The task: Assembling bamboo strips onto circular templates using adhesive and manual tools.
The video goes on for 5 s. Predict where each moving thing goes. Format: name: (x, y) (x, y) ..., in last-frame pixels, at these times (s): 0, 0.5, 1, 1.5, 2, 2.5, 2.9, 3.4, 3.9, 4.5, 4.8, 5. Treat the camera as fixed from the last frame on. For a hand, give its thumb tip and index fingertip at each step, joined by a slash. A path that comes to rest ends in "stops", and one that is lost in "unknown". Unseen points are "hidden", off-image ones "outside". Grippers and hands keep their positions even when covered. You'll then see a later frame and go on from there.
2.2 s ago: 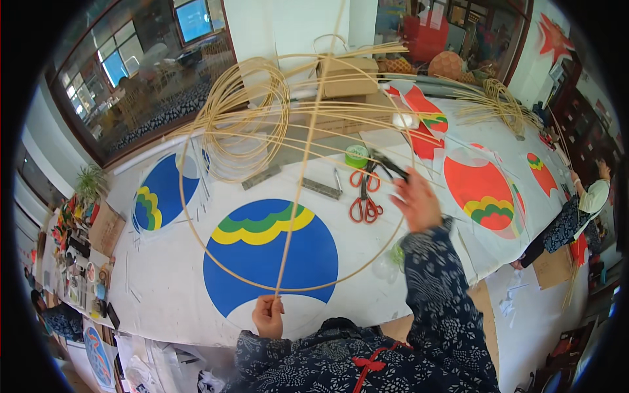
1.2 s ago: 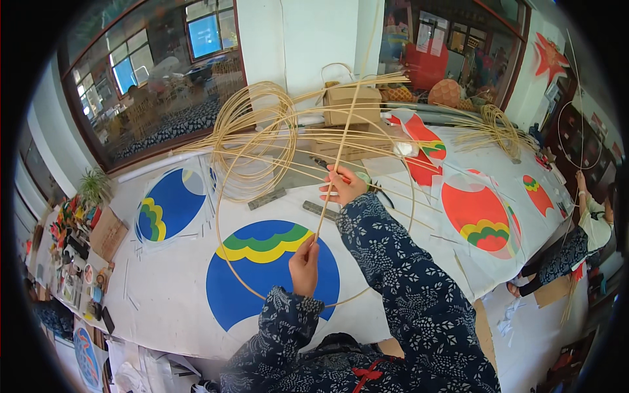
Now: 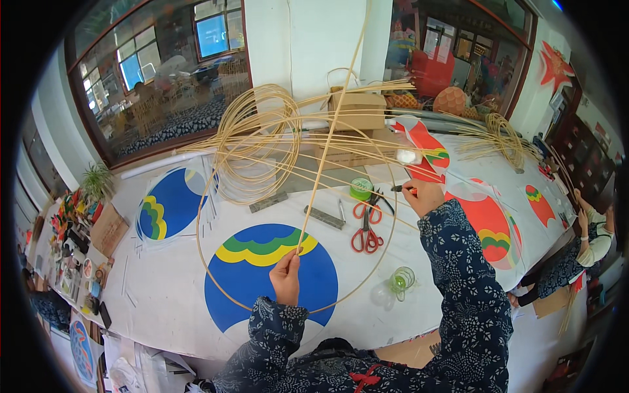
bamboo hoop frame with straight spine: (313, 198) (309, 209) (284, 204) (283, 197) (280, 193) (279, 192) (281, 196) (284, 194) (290, 197) (296, 201) (320, 211) (321, 212)
black glue brush with red-tipped handle: (405, 189) (406, 167) (397, 263) (408, 280) (408, 280) (410, 278) (406, 285) (422, 251) (421, 223) (406, 241) (411, 166) (382, 137)
left hand: (297, 258)/(297, 251) (296, 260)/(300, 255) (282, 249)/(286, 244) (283, 243)/(288, 238) (280, 233)/(287, 231) (281, 235)/(284, 231) (282, 236)/(285, 232) (283, 235)/(286, 231) (287, 239)/(292, 234) (289, 243)/(296, 238) (306, 252)/(313, 249) (310, 255)/(316, 252)
right hand: (404, 188)/(406, 184) (406, 172)/(407, 164) (411, 262)/(409, 264) (408, 279)/(411, 277) (415, 275)/(413, 279) (413, 281)/(412, 278) (417, 279)/(416, 281) (432, 265)/(431, 258) (427, 234)/(428, 226) (411, 239)/(412, 239) (415, 168)/(415, 164) (387, 140)/(387, 133)

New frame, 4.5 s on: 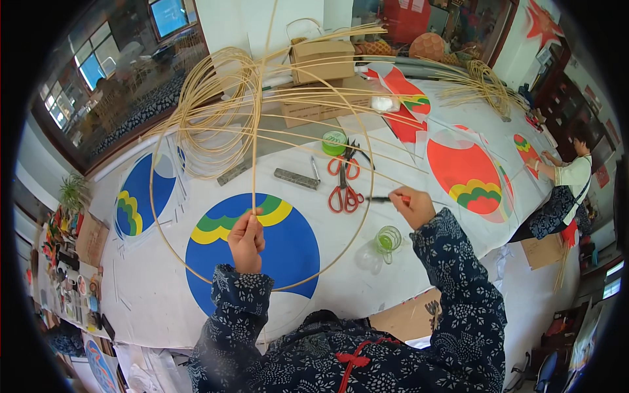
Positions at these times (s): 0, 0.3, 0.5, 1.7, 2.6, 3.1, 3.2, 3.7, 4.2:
bamboo hoop frame with straight spine: (255, 169) (283, 176) (284, 177) (252, 168) (256, 174) (247, 177) (241, 175) (230, 177) (221, 172)
black glue brush with red-tipped handle: (387, 199) (385, 114) (346, 82) (370, 206) (379, 156) (316, 280) (315, 281) (398, 238) (392, 240)
left hand: (253, 218)/(261, 211) (274, 226)/(281, 221) (278, 228)/(284, 223) (253, 218)/(259, 211) (259, 224)/(265, 218) (253, 217)/(259, 211) (248, 215)/(252, 209) (233, 207)/(238, 206) (228, 202)/(233, 200)
right hand: (393, 198)/(394, 197) (390, 116)/(390, 110) (351, 85)/(351, 78) (373, 211)/(374, 205) (381, 160)/(381, 153) (322, 294)/(321, 284) (325, 295)/(323, 286) (401, 236)/(404, 235) (396, 235)/(400, 235)

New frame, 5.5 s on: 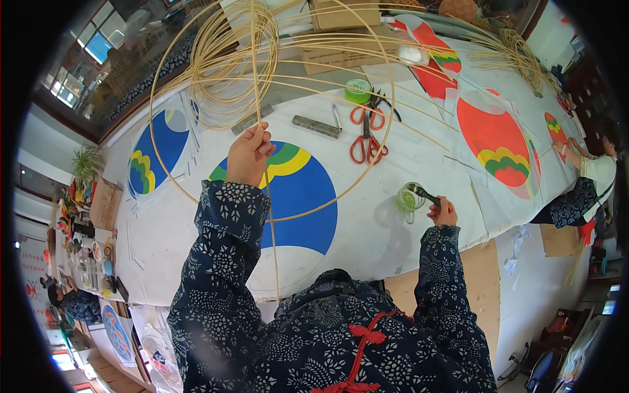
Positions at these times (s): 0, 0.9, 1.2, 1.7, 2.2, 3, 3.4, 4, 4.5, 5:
bamboo hoop frame with straight spine: (258, 103) (269, 107) (265, 107) (268, 105) (275, 104) (286, 96) (295, 96) (320, 98) (344, 59) (325, 94)
black glue brush with red-tipped handle: (427, 196) (308, 231) (352, 214) (309, 231) (353, 207) (412, 77) (389, 14) (324, 57) (346, 28) (462, 49)
left hand: (259, 128)/(267, 125) (270, 127)/(276, 125) (267, 127)/(275, 125) (270, 127)/(278, 124) (277, 127)/(284, 125) (286, 135)/(293, 133) (293, 138)/(299, 138) (294, 141)/(290, 126) (304, 239)/(305, 225) (300, 225)/(306, 218)
right hand: (442, 196)/(436, 197) (321, 248)/(319, 237) (360, 225)/(358, 217) (322, 246)/(318, 238) (360, 214)/(360, 209) (416, 85)/(414, 77) (380, 14)/(382, 12) (322, 50)/(325, 56) (346, 17)/(350, 22) (477, 47)/(472, 48)

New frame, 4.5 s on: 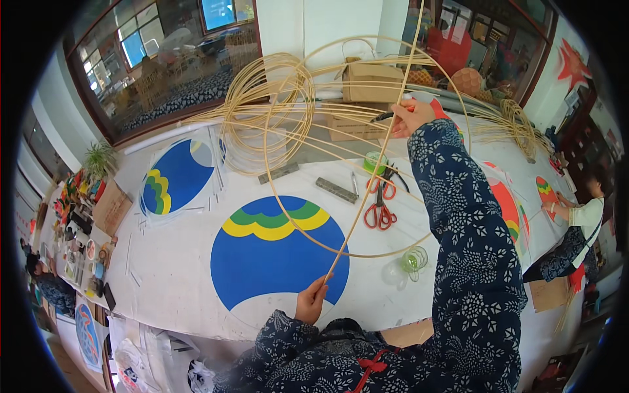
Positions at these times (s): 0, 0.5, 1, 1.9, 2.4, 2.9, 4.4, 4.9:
bamboo hoop frame with straight spine: (385, 143) (357, 166) (356, 168) (356, 171) (355, 170) (356, 173) (375, 176) (372, 172)
black glue brush with red-tipped handle: (389, 115) (473, 147) (425, 259) (423, 265) (419, 266) (428, 264) (366, 110) (374, 105)
left hand: (326, 287)/(328, 276) (319, 276)/(325, 271) (317, 271)/(321, 268) (323, 275)/(327, 271) (320, 275)/(323, 271) (323, 276)/(327, 273) (330, 282)/(333, 276) (330, 279)/(331, 273)
right hand: (391, 107)/(392, 110) (484, 147)/(481, 146) (431, 257)/(431, 258) (429, 268)/(428, 265) (423, 275)/(422, 268) (443, 259)/(433, 265) (365, 112)/(365, 108) (369, 105)/(371, 104)

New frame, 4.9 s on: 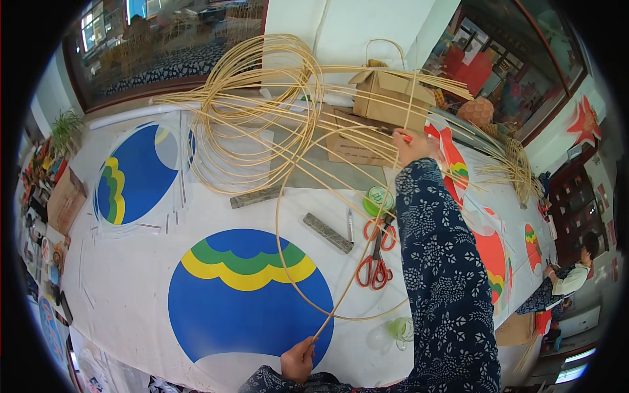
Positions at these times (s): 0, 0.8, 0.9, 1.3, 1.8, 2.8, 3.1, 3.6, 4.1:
bamboo hoop frame with straight spine: (376, 222) (367, 226) (371, 221) (366, 221) (362, 215) (362, 218) (362, 216) (365, 217) (383, 214)
black glue brush with red-tipped handle: (399, 136) (400, 207) (445, 244) (419, 332) (408, 329) (410, 328) (411, 323) (436, 277) (330, 153)
left hand: (311, 347)/(312, 339) (308, 345)/(311, 338) (309, 342)/(313, 339) (307, 336)/(311, 332) (297, 331)/(304, 329) (300, 336)/(306, 338) (303, 336)/(309, 339) (308, 338)/(311, 330) (315, 341)/(317, 330)
right hand: (392, 134)/(394, 133) (423, 205)/(413, 201) (466, 247)/(461, 243) (428, 332)/(427, 333) (418, 325)/(413, 329) (423, 325)/(417, 329) (424, 323)/(419, 323) (458, 284)/(448, 280) (330, 154)/(334, 142)

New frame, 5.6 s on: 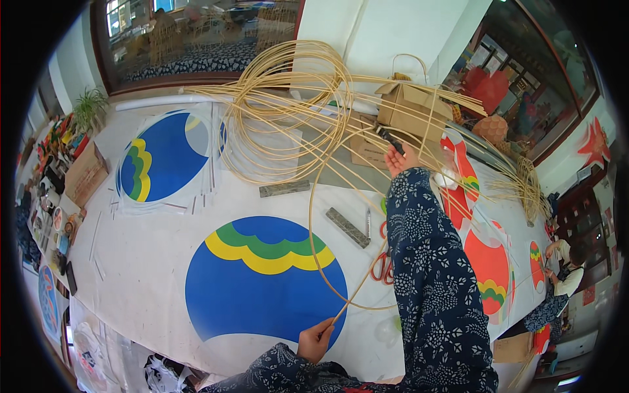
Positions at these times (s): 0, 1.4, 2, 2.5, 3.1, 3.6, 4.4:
bamboo hoop frame with straight spine: (400, 214) (398, 228) (393, 223) (398, 223) (394, 227) (403, 221) (403, 219)
black glue brush with red-tipped handle: (392, 141) (355, 282) (359, 286) (351, 293) (327, 194) (354, 279) (335, 181)
right hand: (402, 140)/(395, 144) (361, 275)/(362, 275) (368, 288)/(362, 281) (359, 296)/(358, 291) (336, 202)/(333, 195) (361, 286)/(358, 281) (333, 190)/(334, 182)

